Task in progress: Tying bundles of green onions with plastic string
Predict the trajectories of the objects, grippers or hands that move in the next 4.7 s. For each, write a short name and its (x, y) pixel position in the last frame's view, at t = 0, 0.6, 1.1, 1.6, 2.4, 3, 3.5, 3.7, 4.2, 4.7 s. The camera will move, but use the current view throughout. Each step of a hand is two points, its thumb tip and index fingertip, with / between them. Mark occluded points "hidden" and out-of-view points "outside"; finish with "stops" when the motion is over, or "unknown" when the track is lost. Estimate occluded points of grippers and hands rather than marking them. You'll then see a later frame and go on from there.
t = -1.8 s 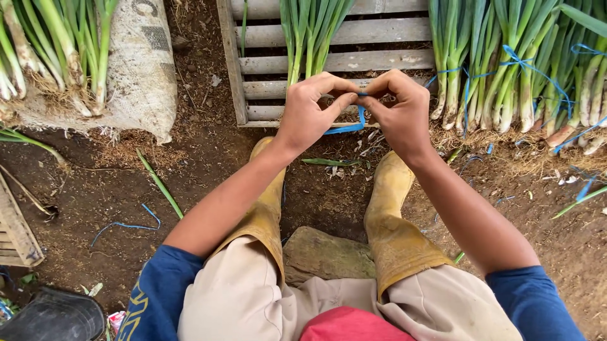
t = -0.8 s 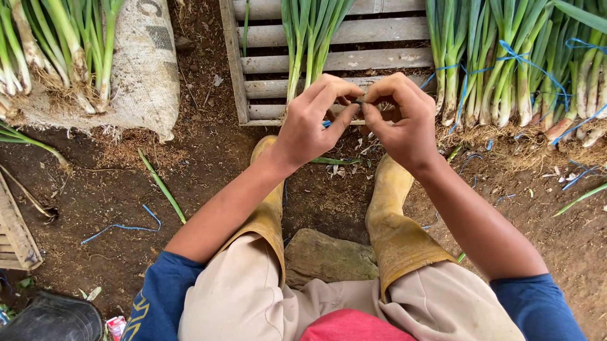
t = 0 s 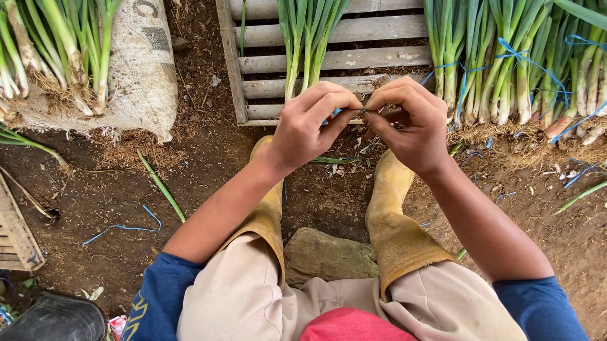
blue plastic string: (360, 112) (345, 116) (379, 85) (350, 161) (355, 152) (386, 109) (370, 113) (369, 111) (339, 120) (336, 131)
blue plastic string: hidden hidden hidden hidden hidden (341, 174) (315, 183) stops
left hand: (356, 105)/(359, 105) (358, 108)/(363, 108) (341, 112)/(347, 116) (302, 166)/(304, 162) (314, 164)/(315, 161) (313, 182)/(312, 184) (365, 135)/(365, 112) (366, 126)/(367, 124) (340, 115)/(340, 114) (330, 117)/(330, 116)
right hand: (365, 107)/(374, 105) (364, 108)/(368, 109) (427, 58)/(425, 58) unknown

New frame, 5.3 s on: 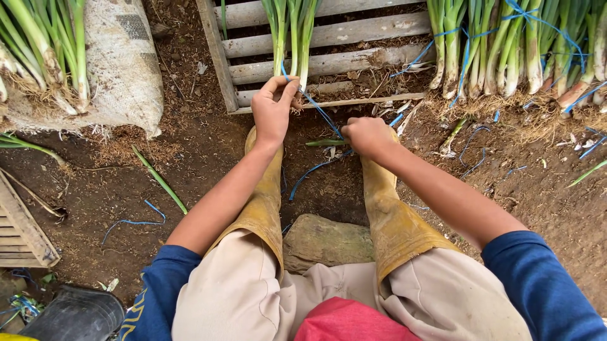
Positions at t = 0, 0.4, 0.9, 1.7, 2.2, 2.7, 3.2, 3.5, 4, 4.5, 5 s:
bunch of green onions: (291, 36) (291, 36) (291, 36) (291, 36) (291, 36) (291, 36) outside outside outside (296, 8) (302, 6)
blue plastic string: (318, 109) (305, 95) (326, 175) (325, 167) (305, 69) (332, 38) (329, 54) (325, 51) (324, 97) (330, 99) (332, 95)
loose green onion leaf: (327, 143) (328, 158) (331, 161) (335, 171) (342, 165) stops
left hand: (296, 82)/(298, 78) (286, 70)/(291, 70) (320, 190)/(318, 189) (313, 178)/(311, 175) (298, 63)/(299, 60) (284, 37)/(262, 25) (304, 61)/(277, 35) (303, 58)/(284, 36) (316, 53)/(289, 38) (304, 74)/(294, 44) (280, 62)/(287, 62)
right hand: (347, 141)/(350, 140) (348, 149)/(350, 148) (346, 151)/(348, 152) (346, 161)/(349, 158) (319, 67)/(312, 74) (343, 51)/(336, 61) (334, 55)/(331, 59) (329, 52)/(325, 56) (307, 54)/(301, 56) (310, 54)/(303, 58) (323, 55)/(315, 50)

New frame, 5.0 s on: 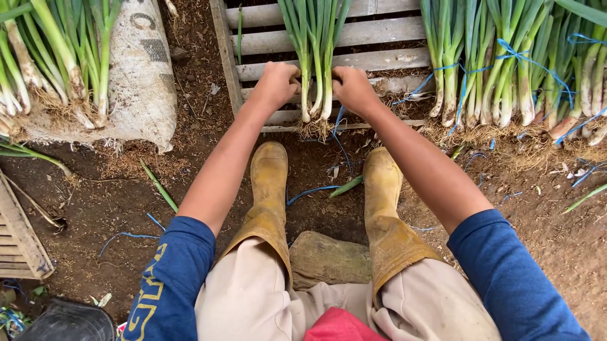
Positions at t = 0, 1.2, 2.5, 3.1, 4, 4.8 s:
blue plastic string: (339, 118) (345, 101) (320, 61) (308, 67) (312, 77) (317, 97)
left hand: (291, 87)/(297, 87) (304, 78)/(308, 83) (298, 68)/(300, 71) (306, 71)/(304, 71) (305, 66)/(315, 65) (319, 81)/(326, 79)
right hand: (332, 82)/(324, 77) (333, 78)/(328, 76) (322, 68)/(316, 68) (314, 69)/(303, 66) (310, 82)/(326, 96) (324, 86)/(332, 88)

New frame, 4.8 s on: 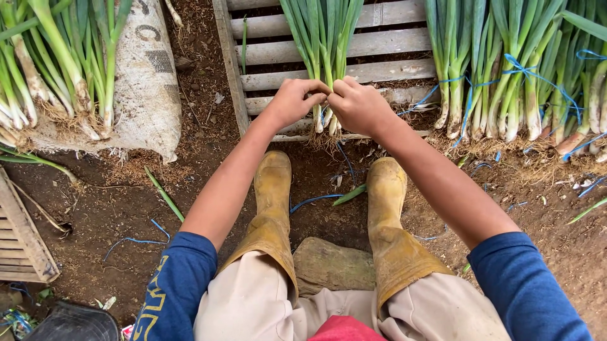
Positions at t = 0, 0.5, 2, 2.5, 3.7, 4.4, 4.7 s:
bunch of green onions: (324, 52) (324, 52) (324, 52) (340, 55) stops
blue plastic string: (322, 112) (324, 100) (342, 95) (350, 92) stops
left hand: (324, 95)/(332, 94) (312, 95)/(317, 97) (317, 90)/(316, 95) (326, 91)/(325, 97) (329, 98)/(321, 106) (330, 101)/(327, 112) (335, 99)/(328, 109)
right hand: (330, 102)/(337, 103) (335, 110)/(322, 100) (379, 63)/(375, 82) (368, 82)/(372, 93) (370, 91)/(366, 97) (361, 78)/(361, 88) (360, 103)/(363, 99)

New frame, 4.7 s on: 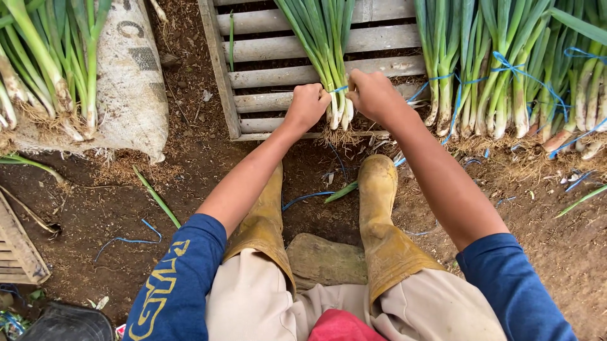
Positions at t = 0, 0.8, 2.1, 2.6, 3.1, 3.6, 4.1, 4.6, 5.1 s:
left hand: (325, 93)/(318, 103) (322, 92)/(314, 103) (330, 86)/(334, 86) (338, 91)/(338, 90) (334, 87)/(334, 89) (332, 87)/(331, 89) (332, 86)/(330, 90) (335, 77)/(333, 91) (338, 80)/(336, 86)
right hand: (350, 97)/(353, 93) (337, 86)/(330, 84) (339, 87)/(337, 85) (340, 90)/(341, 89) (341, 91)/(341, 88) (337, 94)/(339, 92) (340, 90)/(342, 89) (341, 83)/(346, 91) (341, 84)/(346, 91)

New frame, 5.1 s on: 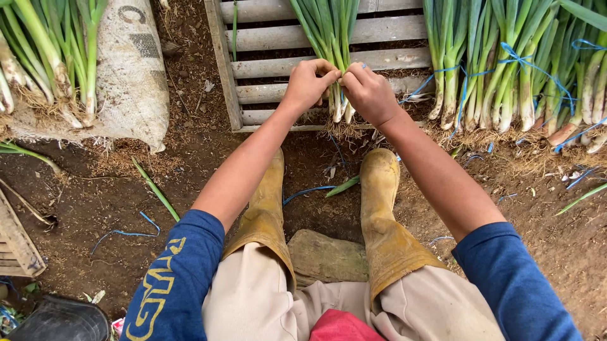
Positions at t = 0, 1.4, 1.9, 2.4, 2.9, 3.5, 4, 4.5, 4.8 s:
bunch of green onions: (330, 43) (339, 29) (533, 71) (536, 50) (536, 50) hidden hidden hidden hidden
blue plastic string: (341, 87) (388, 107) (542, 87) (535, 90) hidden hidden hidden hidden hidden
bunch of green onions: hidden hidden hidden hidden (67, 62) (67, 62) (65, 49) (55, 32) (76, 26)
left hand: (340, 72)/(338, 78) (373, 44)/(360, 32) (463, 91)/(463, 53) (360, 165)/(360, 160) (305, 150)/(307, 144) (73, 108)/(67, 108) (25, 77)/outside (45, 70)/(34, 61) (23, 72)/(28, 66)
right hand: (343, 75)/(348, 83) (384, 142)/(398, 85) (511, 107)/(594, 75) (491, 100)/(579, 71) (309, 134)/(297, 106) (150, 111)/(149, 89) (96, 105)/(95, 94) (30, 72)/(44, 48) (54, 66)/(63, 56)

